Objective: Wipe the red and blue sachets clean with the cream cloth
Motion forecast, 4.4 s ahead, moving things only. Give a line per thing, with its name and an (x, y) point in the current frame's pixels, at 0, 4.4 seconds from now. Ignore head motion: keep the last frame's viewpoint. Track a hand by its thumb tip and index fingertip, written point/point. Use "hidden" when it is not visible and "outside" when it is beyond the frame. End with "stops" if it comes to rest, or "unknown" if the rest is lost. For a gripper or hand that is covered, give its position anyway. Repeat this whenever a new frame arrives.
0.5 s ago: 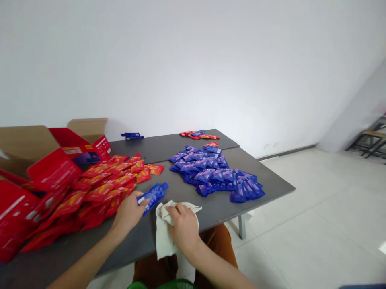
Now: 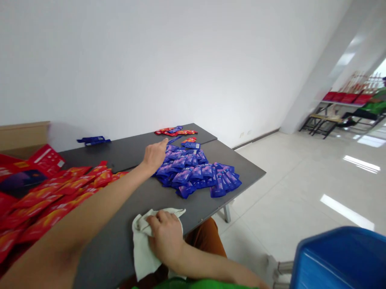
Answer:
cream cloth: (149, 241) (131, 226)
blue sachet: (173, 140) (119, 161)
left hand: (163, 147)/(166, 140) (128, 221)/(128, 224)
right hand: (150, 235)/(147, 225) (128, 217)/(134, 209)

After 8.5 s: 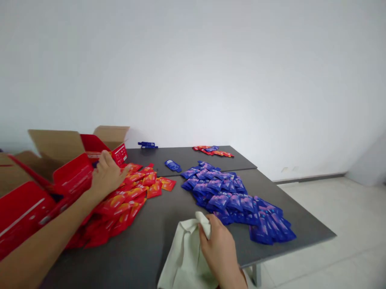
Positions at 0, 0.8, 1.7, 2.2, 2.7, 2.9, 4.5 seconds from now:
cream cloth: (186, 257) (183, 245) (185, 253) (169, 228) (180, 216) (171, 233) (141, 266)
blue sachet: (173, 165) hidden (164, 232) (170, 225) (175, 219) (178, 217) hidden
right hand: (204, 228)/(202, 224) (192, 251)/(193, 234) (195, 220)/(195, 217) (153, 242)/(155, 226) (160, 231)/(166, 221) (154, 250)/(156, 235) (150, 255)/(146, 242)

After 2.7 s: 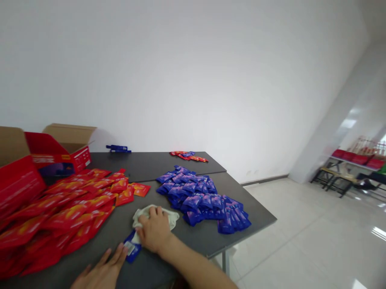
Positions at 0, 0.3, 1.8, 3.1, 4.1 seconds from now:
cream cloth: (154, 219) (144, 237) (108, 277) (150, 261) (149, 271)
blue sachet: (149, 223) (152, 220) hidden hidden (62, 190)
right hand: (132, 236)/(139, 226) (124, 257)/(126, 242) (119, 263)/(115, 251) (158, 237)/(157, 232) (160, 246)/(158, 237)

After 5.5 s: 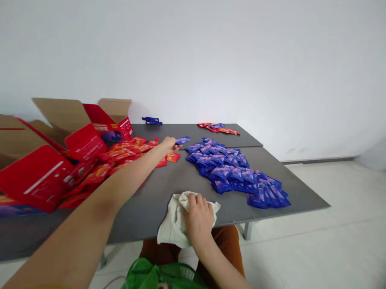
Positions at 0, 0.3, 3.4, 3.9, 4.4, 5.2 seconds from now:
cream cloth: (180, 218) (178, 221) hidden hidden (190, 209) (180, 192)
red sachet: hidden hidden (175, 128) (185, 117) (169, 201) (170, 215)

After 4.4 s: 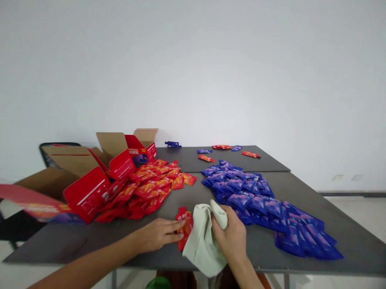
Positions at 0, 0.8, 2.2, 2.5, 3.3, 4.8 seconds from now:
cream cloth: (204, 239) (196, 217) (197, 241) (193, 260) (206, 242) (184, 226)
red sachet: (184, 227) (185, 244) (180, 257) (176, 261) (183, 240) (168, 241)
left hand: (173, 234)/(184, 233) (157, 242)/(178, 230) (160, 247)/(177, 227) (164, 246)/(176, 228) (189, 256)/(178, 231) (173, 229)/(177, 218)
right hand: (215, 216)/(216, 210) (179, 219)/(182, 203) (186, 234)/(183, 228) (179, 250)/(172, 242) (206, 240)/(198, 225) (172, 219)/(173, 215)

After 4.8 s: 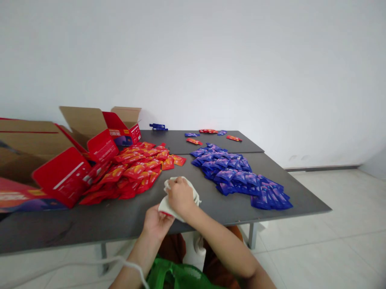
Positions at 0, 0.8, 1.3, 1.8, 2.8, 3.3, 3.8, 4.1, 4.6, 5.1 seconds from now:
cream cloth: (179, 200) (189, 197) (186, 216) (196, 211) (209, 207) (209, 213) (210, 213) (208, 214) (211, 209) (208, 204)
red sachet: (165, 214) (172, 194) (179, 189) (182, 196) (158, 184) (110, 153) (117, 162) hidden hidden hidden
left hand: (169, 203)/(172, 194) (168, 195)/(177, 189) (172, 211)/(178, 193) (181, 199)/(184, 198) (150, 180)/(149, 190) (106, 155)/(112, 150) (114, 160)/(115, 157) (159, 129)/(160, 130) (190, 139)/(191, 132) (193, 136)/(193, 137)
right hand: (168, 195)/(168, 191) (181, 190)/(179, 188) (177, 197)/(174, 192) (186, 195)/(186, 192) (201, 192)/(201, 191) (198, 198)/(197, 195) (197, 199)/(197, 196) (198, 197)/(198, 196) (199, 203)/(196, 197) unknown

